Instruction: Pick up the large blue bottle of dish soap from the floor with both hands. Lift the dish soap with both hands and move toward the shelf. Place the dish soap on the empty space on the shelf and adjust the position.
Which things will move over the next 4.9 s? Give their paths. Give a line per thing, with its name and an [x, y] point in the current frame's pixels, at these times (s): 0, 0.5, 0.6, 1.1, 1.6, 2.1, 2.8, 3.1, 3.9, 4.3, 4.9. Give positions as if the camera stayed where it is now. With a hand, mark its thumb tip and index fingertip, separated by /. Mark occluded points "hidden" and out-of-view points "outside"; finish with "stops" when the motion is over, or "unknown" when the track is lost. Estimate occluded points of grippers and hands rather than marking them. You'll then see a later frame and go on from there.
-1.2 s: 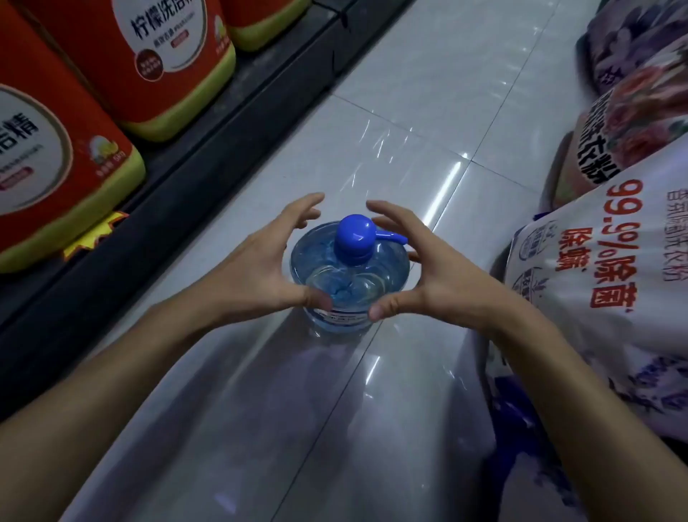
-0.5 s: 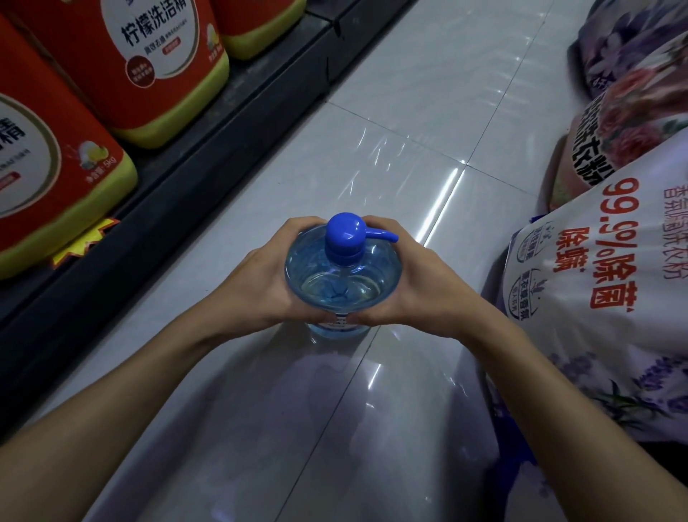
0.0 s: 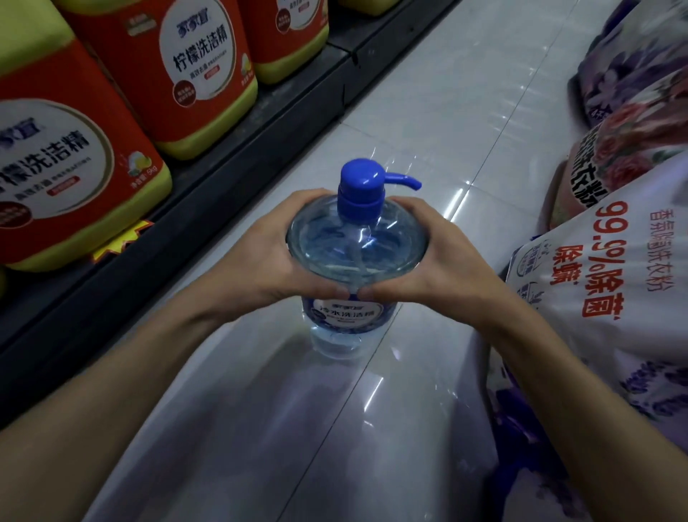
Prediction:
large blue dish soap pump bottle: [354, 256] outside hidden hidden hidden hidden hidden hidden hidden hidden hidden
left hand: [345, 293]/[342, 202] outside unknown

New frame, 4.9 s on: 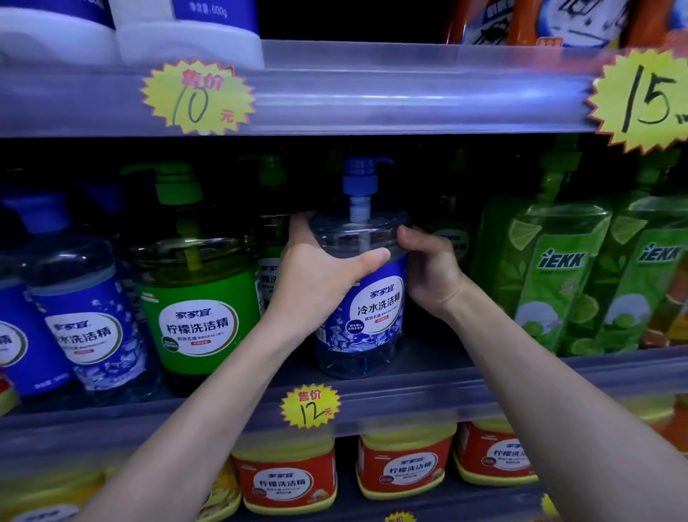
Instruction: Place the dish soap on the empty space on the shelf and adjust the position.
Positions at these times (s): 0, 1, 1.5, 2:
left hand: [384, 254]/[333, 216] [367, 265]/[349, 229] [362, 267]/[349, 232] [356, 263]/[346, 231]
right hand: [390, 238]/[355, 231] [372, 248]/[382, 219] [372, 249]/[381, 220] [370, 248]/[386, 216]

